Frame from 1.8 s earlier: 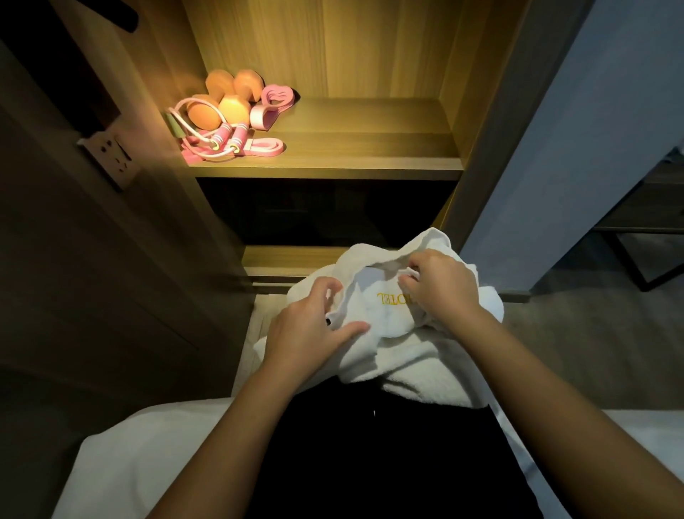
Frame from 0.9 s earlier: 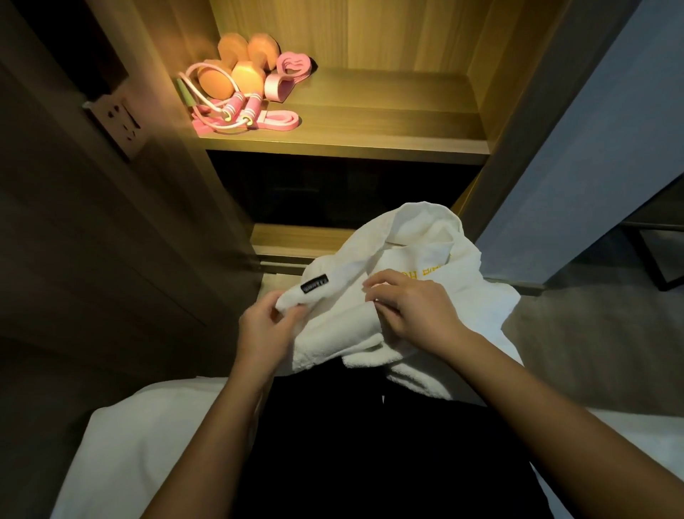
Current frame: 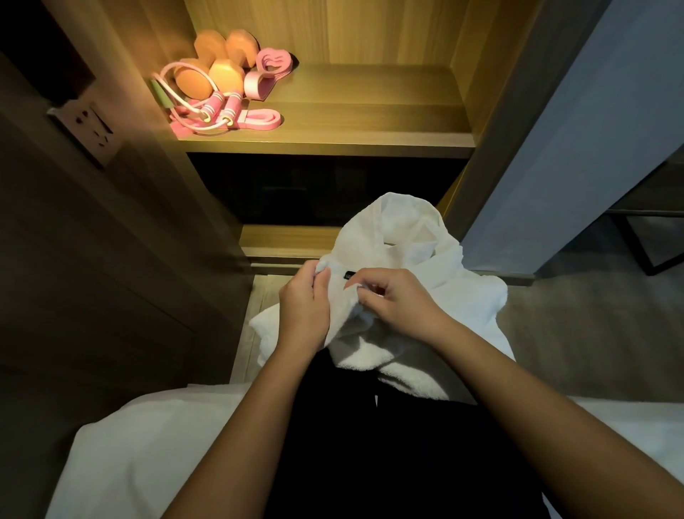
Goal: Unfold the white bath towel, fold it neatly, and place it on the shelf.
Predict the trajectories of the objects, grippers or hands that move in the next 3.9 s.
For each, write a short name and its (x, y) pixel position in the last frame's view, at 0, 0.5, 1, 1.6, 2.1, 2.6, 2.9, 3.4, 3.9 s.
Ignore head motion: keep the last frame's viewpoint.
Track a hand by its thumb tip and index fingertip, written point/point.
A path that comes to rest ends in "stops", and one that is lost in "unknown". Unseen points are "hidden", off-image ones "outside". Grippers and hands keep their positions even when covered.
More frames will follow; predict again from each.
white bath towel with gold logo: (395, 291) (393, 288) (397, 287) (397, 287) (391, 296) (406, 303) (394, 259) (402, 85) (383, 117)
left hand: (322, 267)/(328, 284) (323, 282)/(330, 291) (324, 281)/(330, 291) (330, 287)/(321, 310) (327, 297)/(321, 317) (320, 226)/(322, 235) (230, 82)/(237, 89) unknown
right hand: (352, 290)/(346, 299) (340, 287)/(364, 309) (342, 291)/(372, 312) (343, 298)/(360, 307) (381, 313)/(397, 315) (464, 232)/(475, 228) (558, 120)/(566, 112) outside outside

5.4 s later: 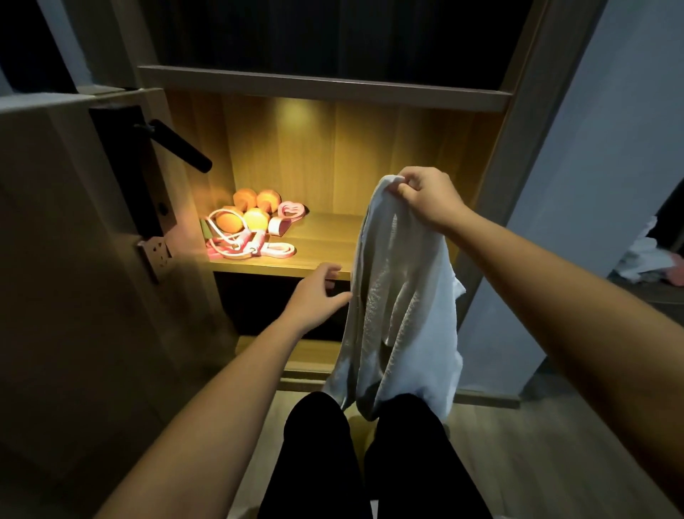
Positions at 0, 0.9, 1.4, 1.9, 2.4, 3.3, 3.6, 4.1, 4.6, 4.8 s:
white bath towel with gold logo: (401, 310) (359, 305) (368, 312) (390, 306) (379, 311) (385, 316) (364, 308) (353, 316) (363, 320) (365, 322)
left hand: (352, 294)/(342, 270) (215, 368)/(219, 374) (178, 408)/(183, 411) (287, 287)/(286, 278) (356, 213)/(375, 209) (405, 226)/(406, 234) (349, 184)/(348, 194) (309, 183)/(311, 196) (313, 185)/(314, 195) (320, 192)/(319, 206)
right hand: (396, 179)/(389, 185) (436, 159)/(429, 166) (454, 171)/(446, 179) (392, 183)/(389, 192) (384, 212)/(386, 218) (413, 194)/(407, 206) (399, 301)/(403, 304) (442, 357)/(441, 357) (467, 405)/(475, 403) (472, 412)/(478, 411)

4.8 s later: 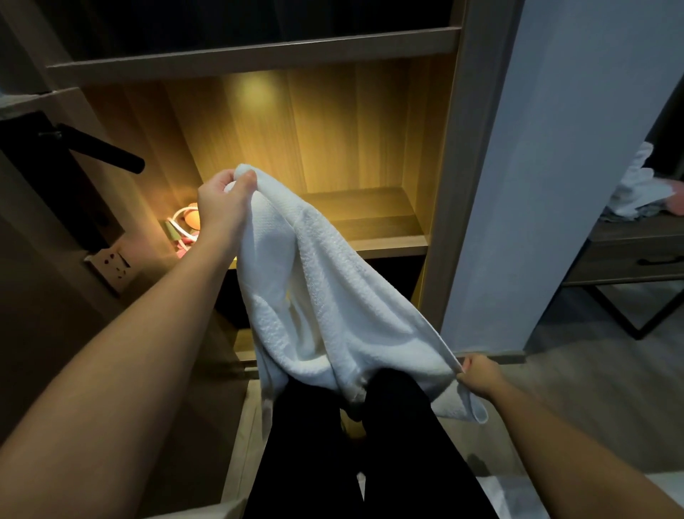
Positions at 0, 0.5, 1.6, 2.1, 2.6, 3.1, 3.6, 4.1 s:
white bath towel with gold logo: (331, 305) (321, 309) (317, 335) (317, 336) (319, 337) (327, 339) (310, 319) (336, 313)
left hand: (252, 176)/(255, 191) (332, 222)/(337, 230) (331, 269)/(338, 279) (331, 263)/(337, 277) (338, 272)/(339, 282) (263, 266)/(264, 279) (107, 244)/(101, 247) (142, 233)/(135, 232)
right hand: (461, 379)/(465, 377) (341, 219)/(333, 213) (345, 267)/(349, 263) (340, 265)/(346, 267) (342, 264)/(342, 254) (395, 241)/(402, 247) (511, 190)/(517, 195) (538, 182)/(537, 193)

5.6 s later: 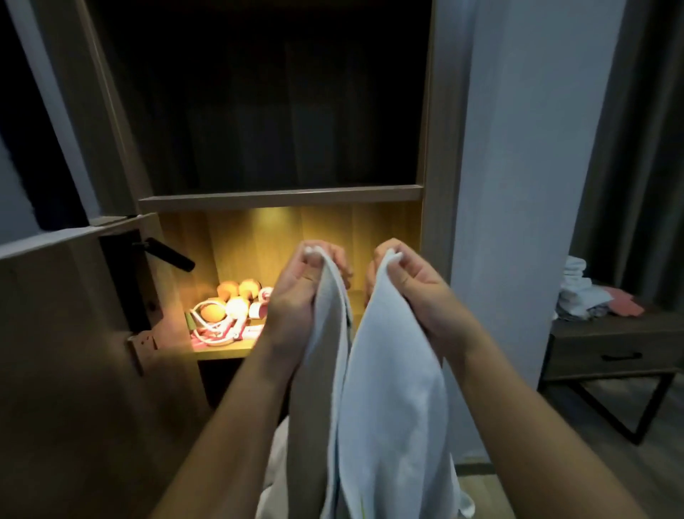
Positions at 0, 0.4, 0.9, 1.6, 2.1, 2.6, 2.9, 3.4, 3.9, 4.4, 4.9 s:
white bath towel with gold logo: (369, 407) (371, 435) (346, 433) (344, 434) (344, 437) (343, 435) (348, 446) (356, 442) (366, 462) (359, 479) (364, 490)
left hand: (325, 252)/(348, 264) (354, 312)/(360, 306) (329, 332)/(341, 342) (335, 343)/(337, 365) (335, 351)/(344, 359) (340, 350)/(350, 355) (342, 357)/(352, 358) (353, 358)/(348, 338) (353, 470)/(344, 467) outside outside
right hand: (380, 257)/(370, 268) (353, 329)/(349, 331) (338, 352)/(333, 349) (338, 357)/(335, 352) (334, 358)/(330, 352) (339, 357)/(341, 334) (343, 359)/(330, 345) (353, 351)/(344, 342) (383, 355)/(380, 347) (385, 369)/(382, 362) (384, 369)/(382, 360)

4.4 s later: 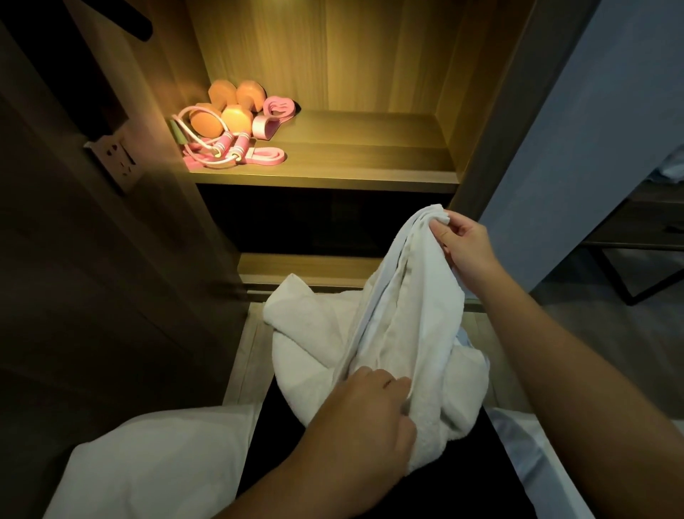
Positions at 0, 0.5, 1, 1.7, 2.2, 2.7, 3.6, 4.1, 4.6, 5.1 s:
white bath towel with gold logo: (385, 337) (390, 347) (398, 296) (402, 57) (380, 191) (364, 359) (365, 342) stops
left hand: (405, 393)/(411, 391) (374, 390)/(371, 391) (322, 286)/(311, 291) outside (249, 84)/(245, 90) (290, 341)/(281, 344) (258, 313)/(258, 307) (264, 325)/(278, 302) (268, 328)/(269, 312) (264, 344)/(280, 321)
right hand: (429, 220)/(425, 211) (429, 221)/(427, 209) (467, 155)/(465, 145) outside (514, 51)/(514, 71) (439, 290)/(433, 294) (467, 295)/(465, 283) (459, 304)/(457, 294) (451, 308)/(448, 303) (452, 308)/(449, 303)

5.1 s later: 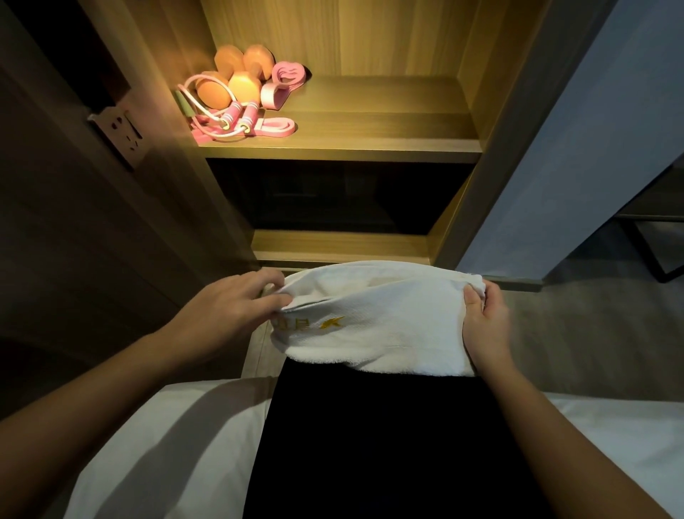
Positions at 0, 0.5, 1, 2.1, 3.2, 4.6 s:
white bath towel with gold logo: (376, 319) (373, 319) (374, 318) (402, 140) (385, 148) (456, 157)
left hand: (276, 322)/(292, 298) (267, 313)/(293, 283) (262, 293)/(273, 279) outside outside (321, 115)/(321, 104)
right hand: (471, 285)/(468, 280) (469, 287)/(467, 280) (471, 287)/(469, 282) outside outside outside

